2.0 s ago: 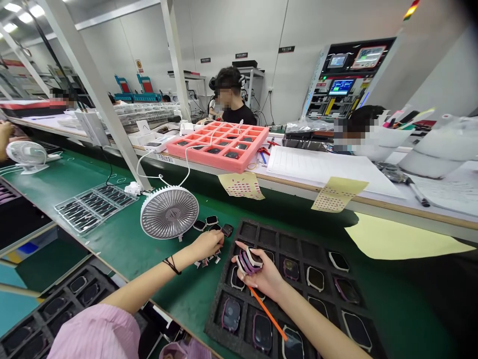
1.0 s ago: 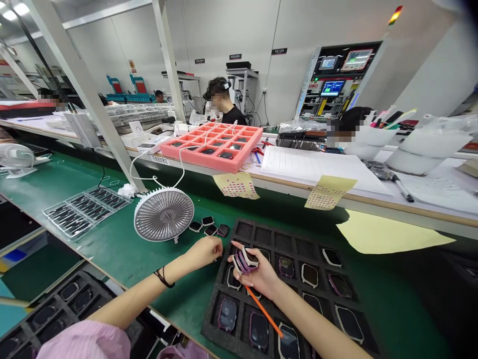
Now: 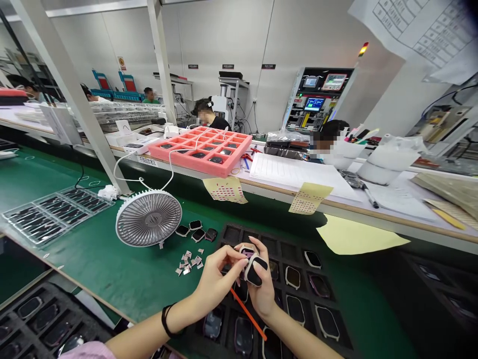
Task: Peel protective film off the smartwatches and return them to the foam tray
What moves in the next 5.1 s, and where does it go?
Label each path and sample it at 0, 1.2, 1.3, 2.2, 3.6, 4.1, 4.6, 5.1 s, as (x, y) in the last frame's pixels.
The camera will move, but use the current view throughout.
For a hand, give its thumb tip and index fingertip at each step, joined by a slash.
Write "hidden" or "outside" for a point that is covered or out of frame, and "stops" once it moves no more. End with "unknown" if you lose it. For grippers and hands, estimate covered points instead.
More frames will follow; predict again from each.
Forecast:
orange plastic pry stick: (248, 314) (249, 315) (249, 315) (248, 313) (239, 265) (238, 267) (232, 260) (226, 254)
stack of purple and silver smartwatches: (252, 267) (250, 262) (251, 262) (244, 261) (256, 264) (256, 264) (254, 265) (255, 270)
left hand: (245, 261)/(243, 264) (246, 275)/(249, 250) (247, 279)/(248, 249) (237, 273)/(235, 276) (234, 266)/(238, 275) (227, 271)/(229, 275) unknown
right hand: (254, 260)/(253, 239) (251, 253)/(243, 247) (251, 252)/(244, 247) (244, 248)/(235, 241) (253, 257)/(251, 250) (251, 260)/(249, 255) (249, 262)/(246, 258) (248, 264)/(246, 261)

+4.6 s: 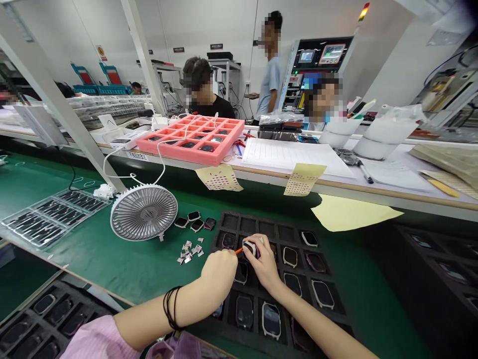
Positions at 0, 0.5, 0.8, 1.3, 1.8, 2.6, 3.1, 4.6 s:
orange plastic pry stick: (230, 246) (224, 241) (227, 238) (244, 243) (220, 225) (238, 287) (243, 288) (235, 264)
stack of purple and silver smartwatches: (251, 249) (251, 253) (254, 248) (253, 254) (258, 248) (256, 276) (257, 276) (260, 247)
right hand: (246, 247)/(243, 244) (244, 249)/(243, 246) (250, 242)/(248, 239) (249, 247)/(246, 240) (256, 240)/(252, 235) (249, 263)/(224, 252) (249, 265)/(225, 268) (253, 241)/(268, 218)

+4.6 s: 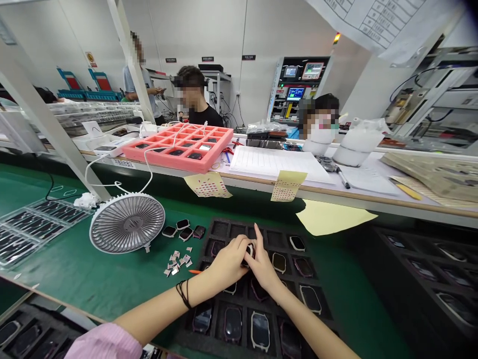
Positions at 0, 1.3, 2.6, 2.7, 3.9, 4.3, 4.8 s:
stack of purple and silver smartwatches: (249, 254) (243, 256) (243, 255) (243, 250) (260, 235) (258, 238) (257, 238)
left hand: (241, 262)/(253, 247) (252, 270)/(253, 242) (251, 278)/(247, 247) (249, 266)/(241, 238) (228, 222)/(231, 217) (227, 227)/(231, 223) (228, 228)/(231, 223)
right hand: (241, 249)/(256, 225) (244, 256)/(241, 248) (242, 254)/(241, 249) (245, 250)/(243, 244) (258, 232)/(258, 228) (255, 235)/(255, 230) (254, 236)/(254, 230)

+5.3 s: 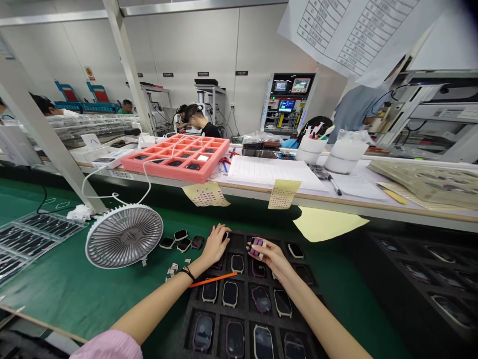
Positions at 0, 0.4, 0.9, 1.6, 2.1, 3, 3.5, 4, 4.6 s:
stack of silver and purple smartwatches: hidden hidden hidden hidden hidden (299, 247) (307, 251) (311, 273) (285, 270)
left hand: (227, 238)/(230, 233) (248, 257)/(256, 233) (260, 253)/(259, 233) (230, 236)/(230, 230) (225, 238)/(221, 236) (299, 255)/(301, 246) (313, 266)/(307, 251) (312, 284)/(313, 262) (278, 275)/(288, 271)
right hand: (253, 245)/(253, 239) (253, 247)/(253, 240) (273, 227)/(267, 226) (268, 241)/(267, 228) (267, 240)/(265, 230) unknown

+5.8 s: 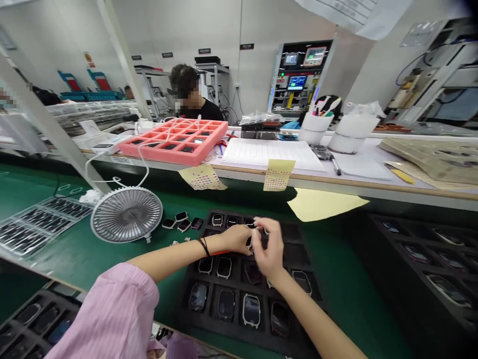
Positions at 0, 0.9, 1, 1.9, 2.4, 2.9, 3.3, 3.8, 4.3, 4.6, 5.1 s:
stack of silver and purple smartwatches: (258, 238) (236, 242) (240, 240) (236, 243) (239, 240) (255, 247) (254, 250) (255, 244) (243, 257) (233, 258) (233, 256)
right hand: (256, 236)/(256, 223) (233, 233)/(231, 229) (238, 229)/(232, 230) (236, 232)/(228, 229) (241, 231)/(236, 222) (257, 245)/(258, 224) (254, 251)/(257, 227) (254, 244)/(253, 225) (241, 255)/(238, 231) (230, 251)/(232, 224) (231, 246)/(231, 223)

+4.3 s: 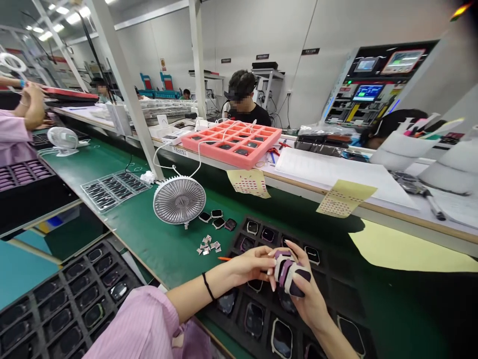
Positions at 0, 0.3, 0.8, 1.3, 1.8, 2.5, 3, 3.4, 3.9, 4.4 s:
stack of silver and purple smartwatches: (290, 275) (276, 272) (276, 270) (275, 269) stops
left hand: (279, 266)/(274, 262) (251, 249)/(243, 251) (216, 247)/(215, 249) (214, 246)/(215, 247) (211, 249)/(214, 250) (215, 244)/(218, 246) (217, 238)/(221, 241) (220, 240)/(221, 239) (222, 245)/(221, 241) (246, 251)/(243, 251)
right hand: (291, 273)/(284, 245) (276, 264)/(277, 235) (277, 259)/(275, 234) (278, 257)/(274, 234) (276, 256)/(274, 235) (276, 256)/(272, 236) (276, 255)/(271, 236) (276, 255)/(270, 235) (275, 254)/(270, 236) (276, 253)/(266, 236)

